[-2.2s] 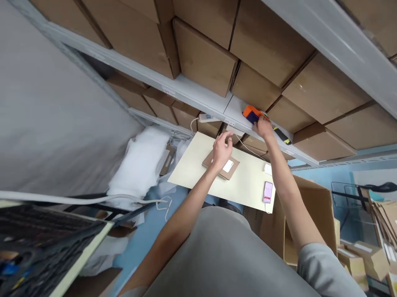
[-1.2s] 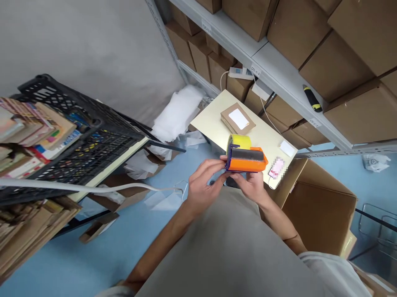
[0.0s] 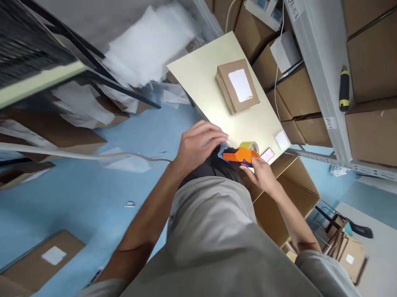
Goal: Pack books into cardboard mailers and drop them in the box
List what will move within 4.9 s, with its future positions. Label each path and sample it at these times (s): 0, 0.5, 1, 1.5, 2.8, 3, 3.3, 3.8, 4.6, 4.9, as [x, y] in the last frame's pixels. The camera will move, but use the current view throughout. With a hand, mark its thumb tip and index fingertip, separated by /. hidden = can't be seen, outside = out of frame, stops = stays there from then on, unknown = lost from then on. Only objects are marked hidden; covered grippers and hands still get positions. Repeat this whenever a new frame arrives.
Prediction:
orange and blue tape dispenser: [243, 154] [249, 138] [247, 137] [255, 142] [256, 116] [233, 118] [219, 121] [257, 127] [223, 128] [247, 137]
brown cardboard mailer: [238, 86] [238, 86] [229, 79] [237, 78] [241, 87] [238, 90] [234, 91] [234, 96] [225, 86] [226, 88]
left hand: [223, 135]/[224, 137] [221, 107]/[220, 109] [226, 99]/[226, 99] [250, 106]/[237, 102] [232, 101]/[226, 100] [224, 92]/[218, 81] [231, 84]/[224, 81] [230, 88]/[219, 78] [235, 108]/[234, 91] [235, 111]/[236, 95]
right hand: [242, 168]/[245, 163] [243, 143]/[247, 143] [243, 141]/[246, 142] [245, 146]/[245, 144] [254, 121]/[255, 121] [239, 123]/[235, 121] [216, 126]/[218, 123] [254, 134]/[256, 133] [221, 134]/[220, 131] [247, 144]/[247, 143]

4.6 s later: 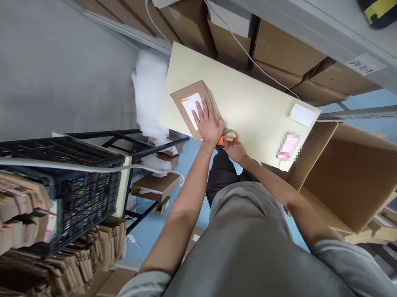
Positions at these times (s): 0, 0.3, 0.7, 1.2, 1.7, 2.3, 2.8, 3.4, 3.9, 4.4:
orange and blue tape dispenser: [226, 139] [256, 132] [238, 126] [261, 116] [242, 115] [244, 35] outside hidden hidden hidden
brown cardboard mailer: [195, 108] [198, 108] [208, 111] [209, 111] [208, 112] [188, 115] [188, 115] [205, 113] [206, 112] [206, 109]
left hand: [222, 117]/[210, 100] [224, 119]/[215, 101] [225, 130]/[224, 111] [227, 132]/[226, 113] [226, 130]/[225, 111] [220, 80]/[223, 47] outside [204, 122]/[204, 108] [210, 127]/[205, 111] [213, 126]/[205, 112]
right hand: [226, 147]/[226, 143] [258, 140]/[259, 137] [240, 133]/[242, 126] [259, 122]/[264, 118] [241, 119]/[247, 120] [241, 61]/[257, 57] outside [235, 121]/[240, 117] [218, 117]/[226, 116] [225, 106]/[222, 106]

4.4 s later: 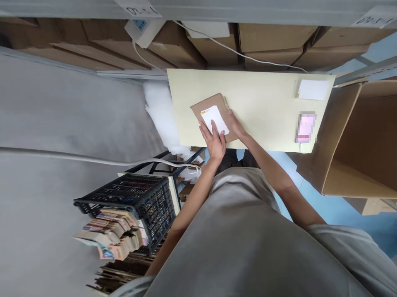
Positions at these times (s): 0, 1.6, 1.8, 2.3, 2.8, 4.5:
brown cardboard mailer: [213, 120] [232, 116] [231, 114] [234, 112] [228, 116] [226, 116]
left hand: [224, 132]/[213, 122] [216, 115]/[212, 112] [214, 121]/[210, 113] [211, 133]/[211, 116] [243, 124]/[245, 107] [295, 93]/[294, 94]

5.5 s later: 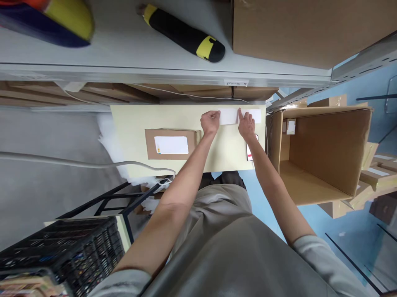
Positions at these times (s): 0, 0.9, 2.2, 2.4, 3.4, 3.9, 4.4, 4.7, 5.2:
white adhesive label: hidden [223, 122] [39, 219] [17, 227] [110, 215] [131, 219] [130, 182] [139, 180] outside
white label backing paper: hidden hidden hidden hidden hidden hidden [126, 196] [92, 190] [5, 216]
right hand: [239, 120]/[238, 108] [243, 118]/[245, 108] outside/[67, 254] outside/[48, 261] [99, 231]/[130, 188] [114, 235]/[138, 201] [134, 214]/[149, 194] [153, 181]/[152, 170] outside/[20, 137]

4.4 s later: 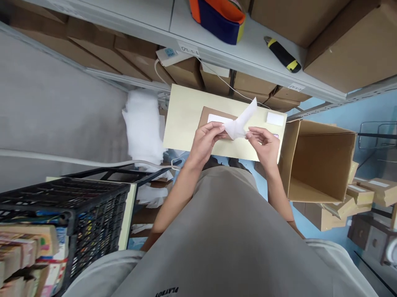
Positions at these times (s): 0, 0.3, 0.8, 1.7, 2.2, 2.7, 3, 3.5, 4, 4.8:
white adhesive label: [246, 116] [229, 126] [144, 72] [141, 90] [204, 112] [205, 142] [215, 129] [219, 126] stops
white label backing paper: [230, 129] [190, 128] [98, 137] hidden hidden hidden hidden hidden hidden hidden
left hand: [226, 126]/[222, 128] [166, 124]/[167, 128] [84, 140]/[88, 143] [127, 116]/[139, 112] [188, 123]/[186, 117] [199, 133]/[198, 134] [202, 129]/[202, 129] [208, 124]/[207, 125] [209, 124]/[207, 126] [212, 124]/[206, 124]
right hand: [246, 133]/[246, 129] [247, 124]/[248, 118] [142, 81]/[154, 83] [146, 78]/[168, 94] [217, 116]/[224, 119] [219, 151]/[217, 153] [227, 135]/[227, 138] [230, 129]/[231, 132] stops

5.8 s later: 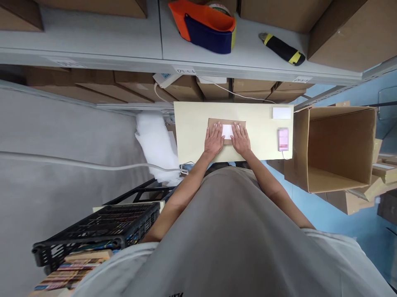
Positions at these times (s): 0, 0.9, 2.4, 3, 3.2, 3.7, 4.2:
brown cardboard mailer: [226, 131] [227, 132] [230, 137] [244, 139] [246, 137] [228, 135] [229, 143]
white adhesive label: [227, 131] [227, 131] [230, 130] hidden hidden hidden [227, 148]
left hand: [224, 136]/[222, 125] [227, 145]/[223, 131] [215, 140]/[211, 136] [225, 135]/[226, 136] [237, 138]/[236, 136] [221, 137]/[216, 133] unknown
right hand: [231, 136]/[232, 126] [233, 144]/[236, 132] [247, 139]/[247, 134] [256, 136]/[261, 130] [252, 137]/[256, 129] [232, 137]/[241, 124] [237, 146]/[246, 128]

